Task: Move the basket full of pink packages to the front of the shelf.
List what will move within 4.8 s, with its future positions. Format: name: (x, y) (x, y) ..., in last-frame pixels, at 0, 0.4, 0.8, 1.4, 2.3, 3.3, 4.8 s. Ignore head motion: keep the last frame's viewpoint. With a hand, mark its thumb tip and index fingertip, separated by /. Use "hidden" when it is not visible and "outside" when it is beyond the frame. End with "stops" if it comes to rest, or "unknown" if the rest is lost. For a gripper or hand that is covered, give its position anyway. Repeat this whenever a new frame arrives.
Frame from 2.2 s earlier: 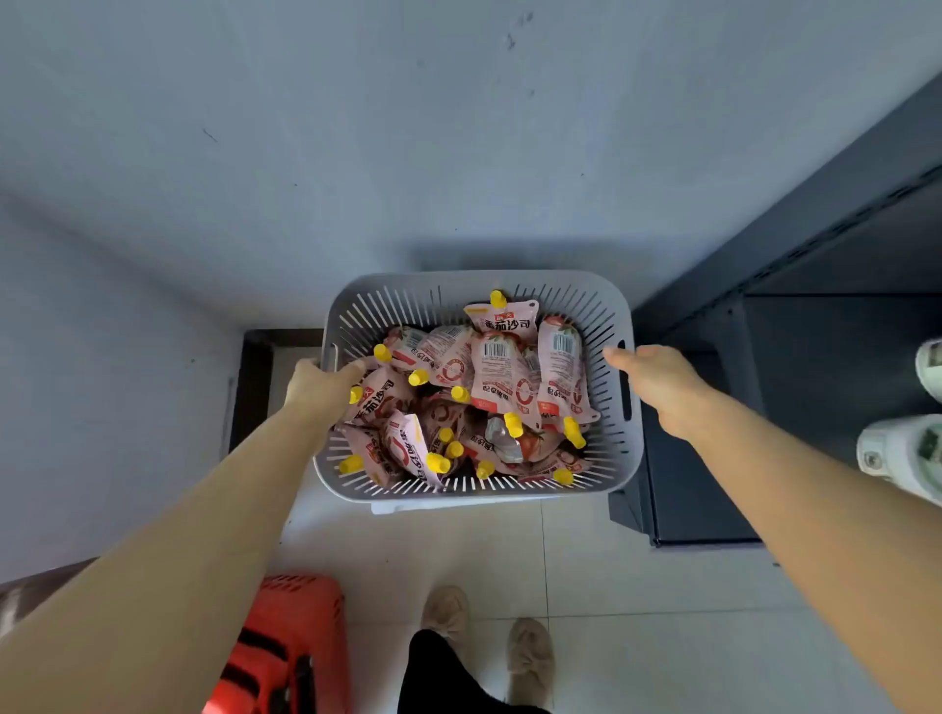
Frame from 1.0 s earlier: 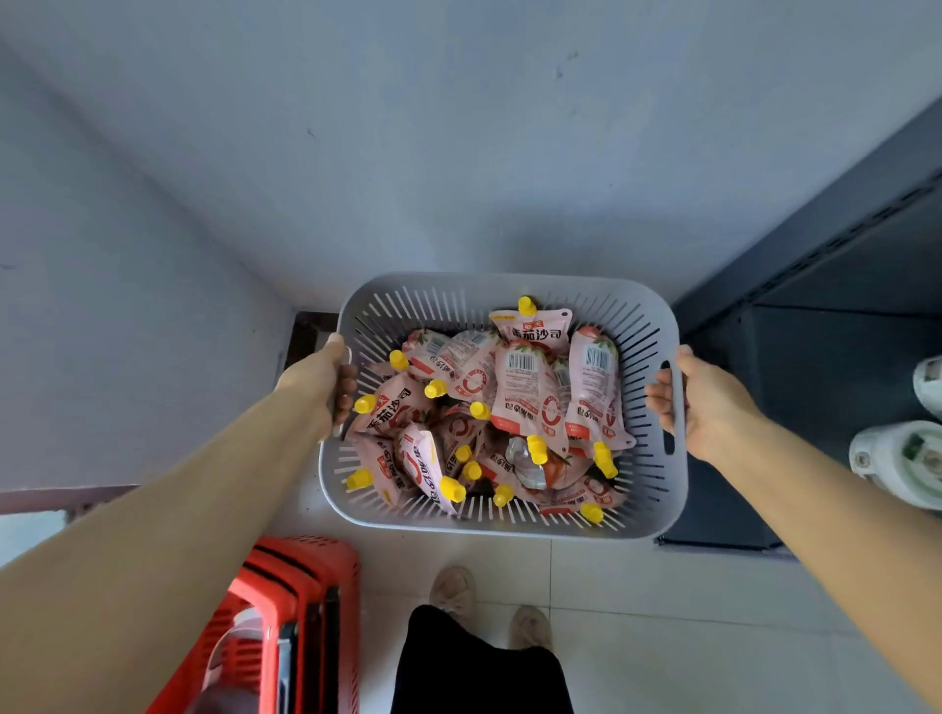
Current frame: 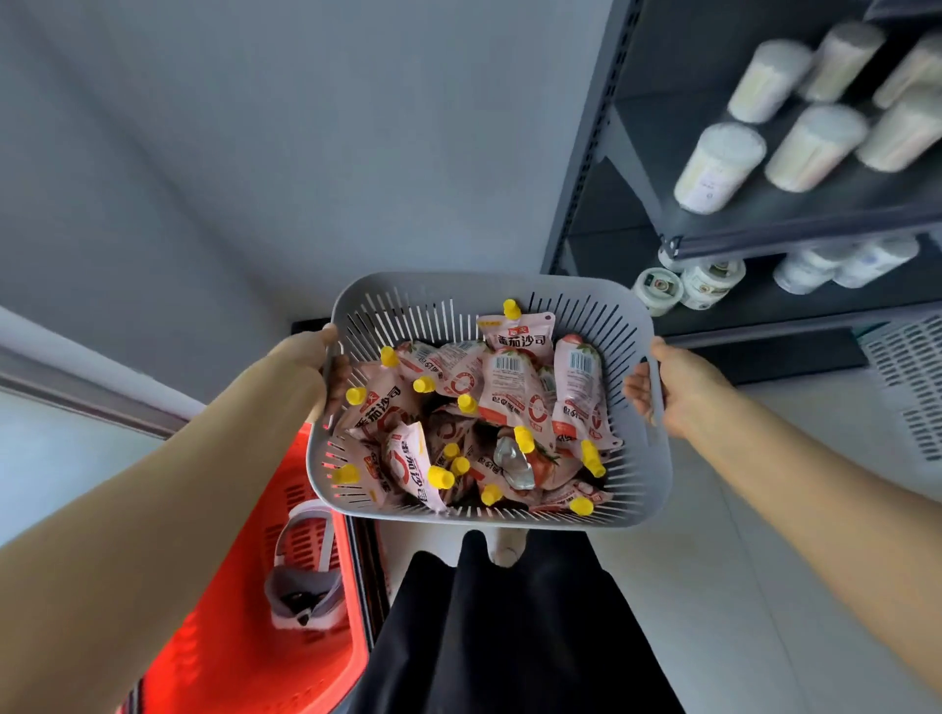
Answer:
gray slotted plastic basket: (492, 399) (654, 506) outside outside outside outside outside
left hand: (342, 330)/(345, 359) (526, 363)/(525, 403) (858, 427)/(873, 468) outside outside outside outside
right hand: (649, 337)/(631, 369) (866, 515)/(833, 539) outside outside outside outside outside

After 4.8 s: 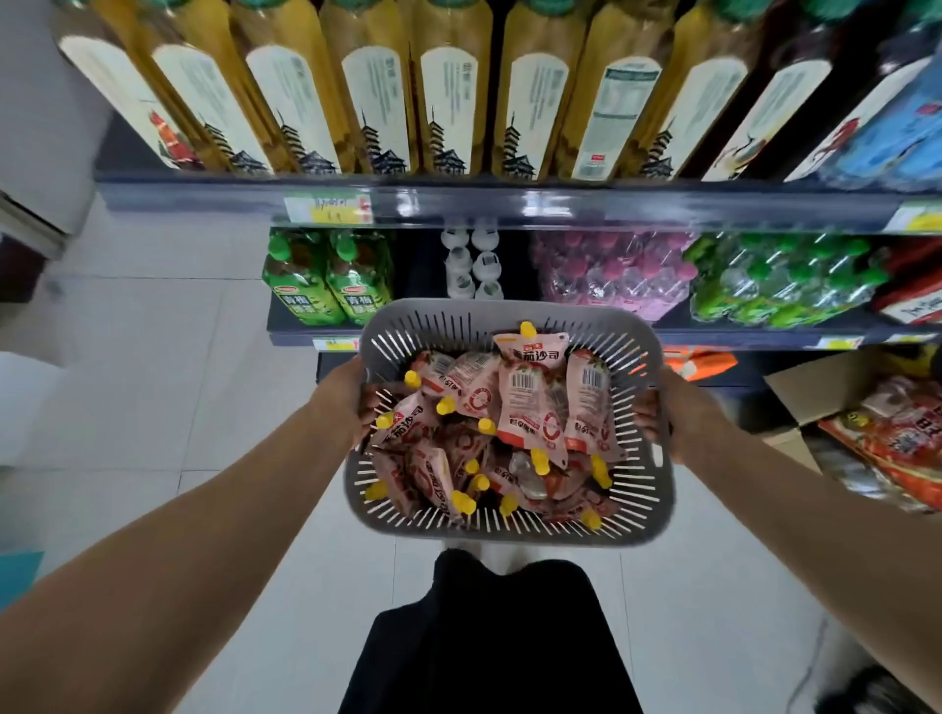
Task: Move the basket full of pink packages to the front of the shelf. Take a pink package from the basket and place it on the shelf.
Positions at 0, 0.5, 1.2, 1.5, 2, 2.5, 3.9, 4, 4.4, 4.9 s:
gray slotted plastic basket: (511, 421) (509, 389) (510, 381) stops
pink ketchup pouch with yellow cap: (473, 384) (473, 384) (473, 384) (473, 384) (495, 362) (494, 330) hidden hidden hidden outside
pink ketchup pouch with yellow cap: (530, 408) (530, 408) (530, 408) (530, 408) (547, 352) (600, 316) hidden hidden hidden hidden
left hand: (375, 364)/(381, 383) (385, 347)/(392, 358) (442, 386)/(454, 366) (446, 366)/(459, 340) (470, 347)/(472, 355) (481, 283)/(474, 295) unknown
right hand: (640, 378)/(644, 391) (620, 351)/(628, 366) (554, 434)/(544, 397) (542, 408)/(535, 368) (568, 349)/(563, 348) (612, 289)/(615, 290) unknown

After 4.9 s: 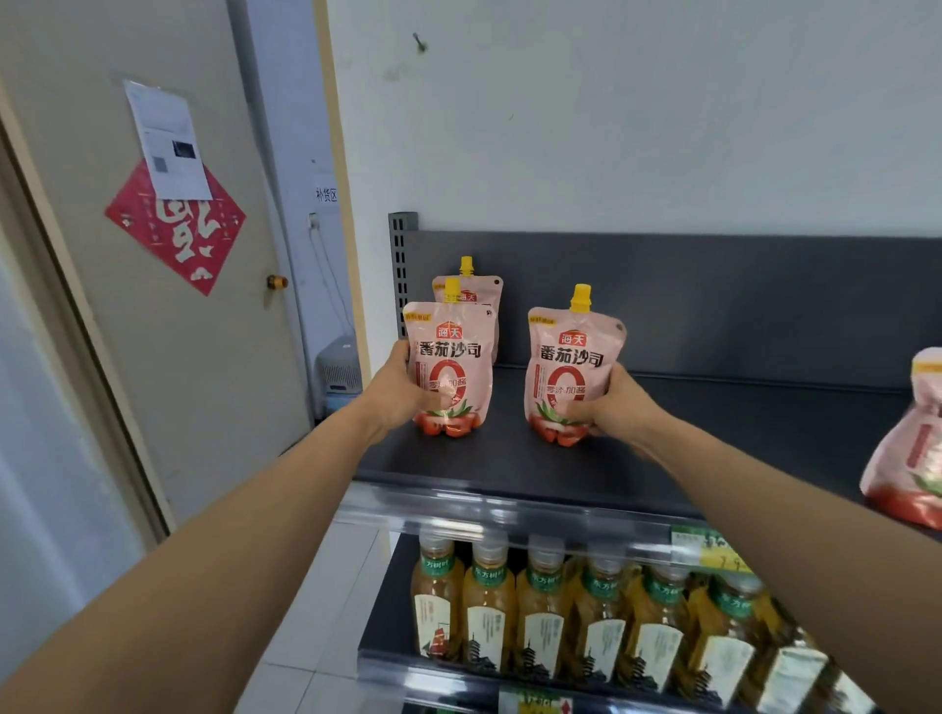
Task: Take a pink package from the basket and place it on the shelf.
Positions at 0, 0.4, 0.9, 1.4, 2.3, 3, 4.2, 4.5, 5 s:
pink ketchup pouch with yellow cap: (449, 368) (457, 360) (460, 354) (460, 352) (464, 316) stops
pink ketchup pouch with yellow cap: (571, 375) (556, 352) (548, 330) (545, 326) (543, 307) stops
left hand: (453, 404)/(435, 351) (453, 396)/(447, 351) (455, 388)/(449, 347) (455, 386)/(449, 344) (478, 393)/(468, 359) outside outside outside outside
right hand: (553, 418)/(568, 379) (547, 385)/(568, 355) (542, 360)/(566, 337) (552, 352)/(569, 333) (572, 451)/(568, 421) outside outside outside outside

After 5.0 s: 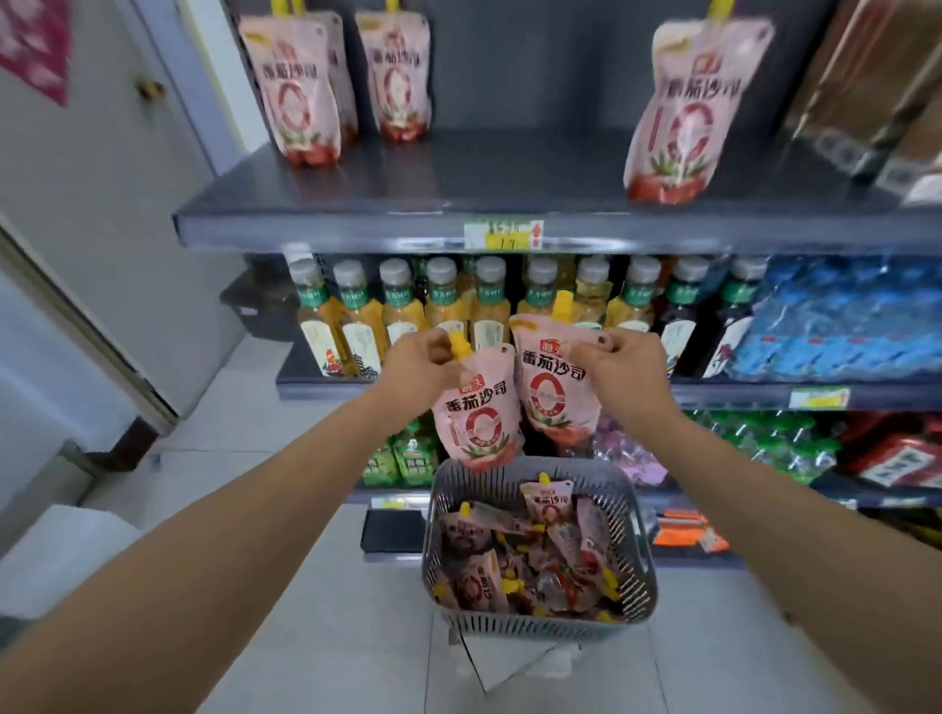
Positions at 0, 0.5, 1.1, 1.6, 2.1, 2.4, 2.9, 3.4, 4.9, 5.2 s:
pink ketchup pouch with yellow cap: (478, 408) (342, 198) (231, 62) (257, 95) (264, 99) (265, 96) (269, 101) (271, 101) hidden hidden
pink ketchup pouch with yellow cap: (558, 380) (520, 168) (404, 61) (398, 105) (404, 106) (400, 99) (397, 93) (393, 88) hidden hidden
left hand: (470, 379)/(468, 361) (319, 103)/(306, 78) (226, 4)/outside (262, 95)/(267, 73) (275, 148)/(277, 104) (278, 145)/(278, 98) (277, 145)/(282, 104) (274, 157)/(281, 125) (462, 509)/(464, 488) (447, 516)/(464, 479)
right hand: (565, 346)/(596, 369) (546, 49)/(535, 65) outside (382, 83)/(387, 70) (395, 140)/(414, 107) (387, 128)/(406, 96) (384, 123)/(406, 92) (381, 124)/(420, 89) (585, 514)/(578, 499) (593, 560)/(597, 520)

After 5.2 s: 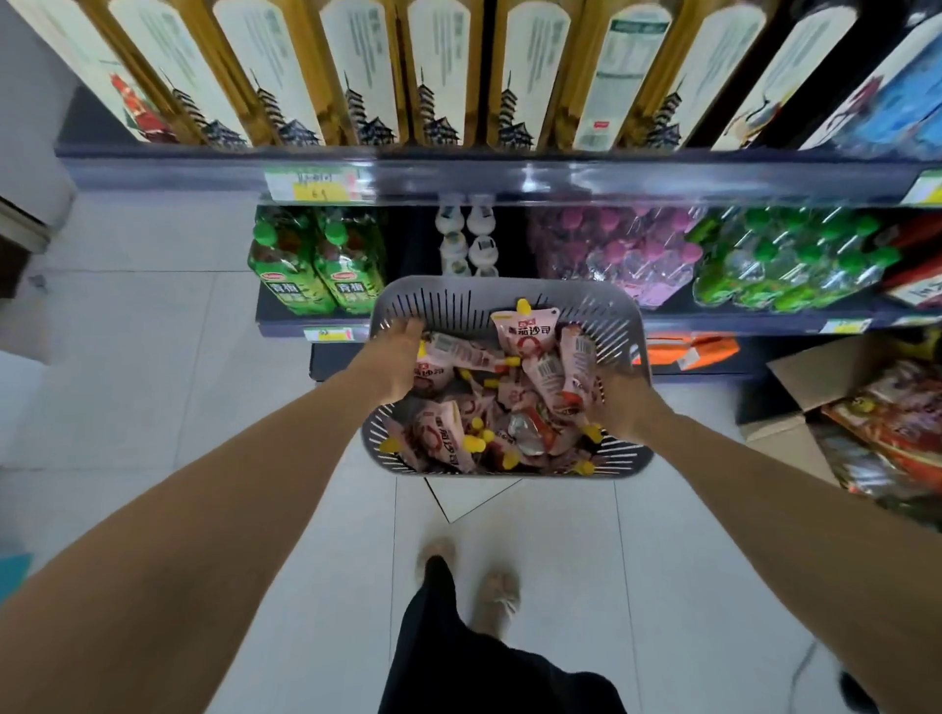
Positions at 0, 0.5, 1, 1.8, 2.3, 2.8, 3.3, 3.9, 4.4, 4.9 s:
pink ketchup pouch with yellow cap: (431, 377) (431, 377) (439, 373) (459, 246) hidden hidden hidden hidden hidden hidden
pink ketchup pouch with yellow cap: (578, 368) (578, 368) (583, 357) (669, 229) hidden hidden hidden hidden hidden hidden
left hand: (394, 368)/(417, 318) (410, 364)/(425, 339) (416, 353)/(428, 354) (437, 145)/(430, 133) unknown
right hand: (582, 413)/(589, 365) (576, 412)/(583, 394) (604, 380)/(608, 386) (666, 113)/(724, 134) unknown

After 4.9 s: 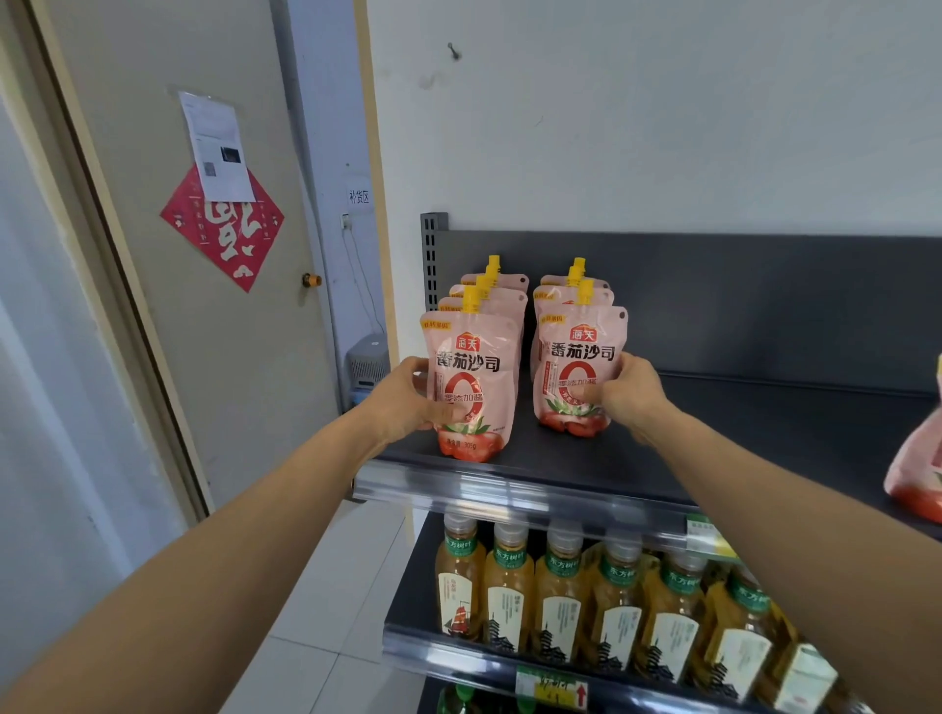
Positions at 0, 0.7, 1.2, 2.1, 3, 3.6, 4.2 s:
left hand: (468, 414)/(445, 371) (454, 361)/(425, 323) (710, 600)/(710, 550) outside outside outside outside
right hand: (569, 394)/(582, 370) (577, 386)/(612, 359) (736, 547)/(732, 502) outside outside outside outside

